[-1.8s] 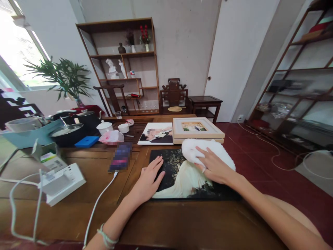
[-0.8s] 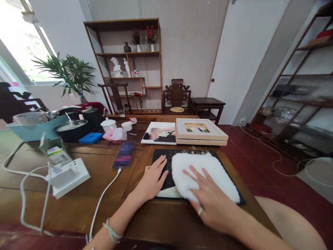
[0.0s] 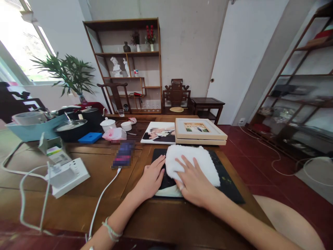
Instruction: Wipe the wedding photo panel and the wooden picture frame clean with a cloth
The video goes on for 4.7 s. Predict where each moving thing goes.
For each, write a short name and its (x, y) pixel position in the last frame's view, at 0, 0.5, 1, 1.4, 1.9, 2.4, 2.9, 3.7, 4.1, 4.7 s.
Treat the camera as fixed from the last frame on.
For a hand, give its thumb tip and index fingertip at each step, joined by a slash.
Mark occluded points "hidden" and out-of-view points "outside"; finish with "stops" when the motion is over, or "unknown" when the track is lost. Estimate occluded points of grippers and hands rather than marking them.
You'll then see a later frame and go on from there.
white fluffy cloth: (191, 165) (217, 163) (186, 176) (212, 175) (170, 152) (214, 156) (220, 186) (212, 184) (213, 155) (210, 160)
left hand: (163, 170)/(168, 160) (163, 170)/(168, 160) (163, 165)/(162, 152) (165, 170)/(170, 162) stops
right hand: (177, 182)/(173, 174) (202, 169)/(200, 166) (177, 203)/(171, 199) (206, 193)/(198, 183) (163, 146)/(164, 152) (207, 155)/(204, 153) (216, 215)/(211, 213) (217, 219)/(206, 214) (206, 168)/(199, 164) (202, 171)/(196, 168)

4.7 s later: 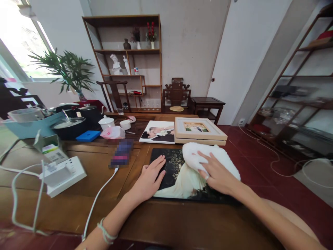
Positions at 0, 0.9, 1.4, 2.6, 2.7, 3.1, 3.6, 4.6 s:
white fluffy cloth: (209, 160) (196, 159) (202, 195) (211, 164) (205, 161) (183, 187) (194, 160) (218, 162)
left hand: (164, 172)/(168, 161) (163, 172)/(167, 161) (164, 170)/(167, 160) (163, 171)/(167, 161) (163, 169)/(167, 159) (159, 163)/(161, 154) (164, 172)/(168, 163) (164, 172)/(168, 163)
right hand: (200, 172)/(194, 169) (186, 172)/(179, 168) (189, 238)/(187, 227) (194, 172)/(193, 169) (188, 169)/(185, 165) (182, 224)/(165, 213) (183, 156)/(180, 159) (209, 174)/(205, 174)

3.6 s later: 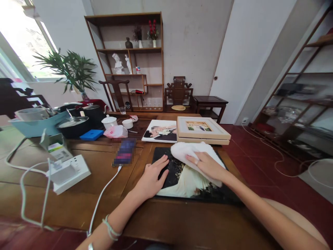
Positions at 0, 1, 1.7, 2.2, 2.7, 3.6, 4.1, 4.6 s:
white fluffy cloth: (197, 159) (221, 161) (215, 154) (216, 190) (214, 157) (212, 160) (220, 174) (216, 164)
right hand: (186, 156)/(183, 159) (213, 173)/(208, 173) (217, 168)/(205, 168) (209, 224)/(202, 217) (203, 170)/(198, 166) (204, 176)/(197, 174) (216, 195)/(213, 197) (208, 180)/(203, 179)

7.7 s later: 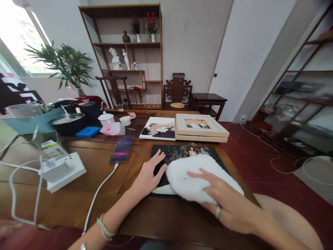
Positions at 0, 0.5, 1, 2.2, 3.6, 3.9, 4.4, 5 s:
white fluffy cloth: (202, 178) (175, 147) (203, 152) (213, 158) (210, 186) (194, 151) (201, 194) (193, 151)
right hand: (201, 200)/(191, 194) (165, 143)/(165, 147) (195, 149)/(191, 149) (204, 168)/(201, 167) (209, 212)/(202, 209) (184, 156)/(181, 154) (196, 228)/(183, 220) (179, 159)/(175, 155)

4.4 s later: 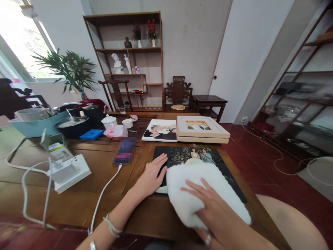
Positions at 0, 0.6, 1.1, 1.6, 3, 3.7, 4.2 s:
white fluffy cloth: (203, 193) (195, 152) (191, 192) (185, 153) (215, 157) (212, 152) (219, 190)
left hand: (166, 167)/(171, 159) (165, 164)/(169, 152) (163, 162)/(164, 150) (166, 168)/(171, 160) stops
right hand: (199, 227)/(186, 219) (180, 159)/(177, 156) (189, 233)/(172, 222) (172, 152)/(170, 154) (206, 166)/(203, 162) (205, 163)/(200, 158) (223, 224)/(218, 226)

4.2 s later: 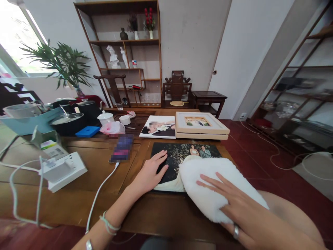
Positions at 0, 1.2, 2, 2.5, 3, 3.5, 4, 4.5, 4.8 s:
white fluffy cloth: (219, 187) (207, 168) (201, 176) (199, 160) (198, 153) (200, 180) (211, 151) (190, 182) (211, 162)
left hand: (167, 166)/(171, 156) (167, 166)/(170, 156) (166, 165)/(169, 155) (164, 164)/(167, 153) (164, 163)/(168, 154) (164, 164)/(168, 154) (164, 163)/(168, 153) (164, 159)/(167, 150) (167, 164)/(171, 155)
right hand: (222, 221)/(217, 223) (203, 189)/(200, 188) (195, 200)/(186, 194) (186, 175)/(182, 171) (186, 162)/(183, 158) (191, 209)/(181, 202) (196, 156)/(194, 154) (190, 216)/(171, 200) (201, 171)/(196, 169)

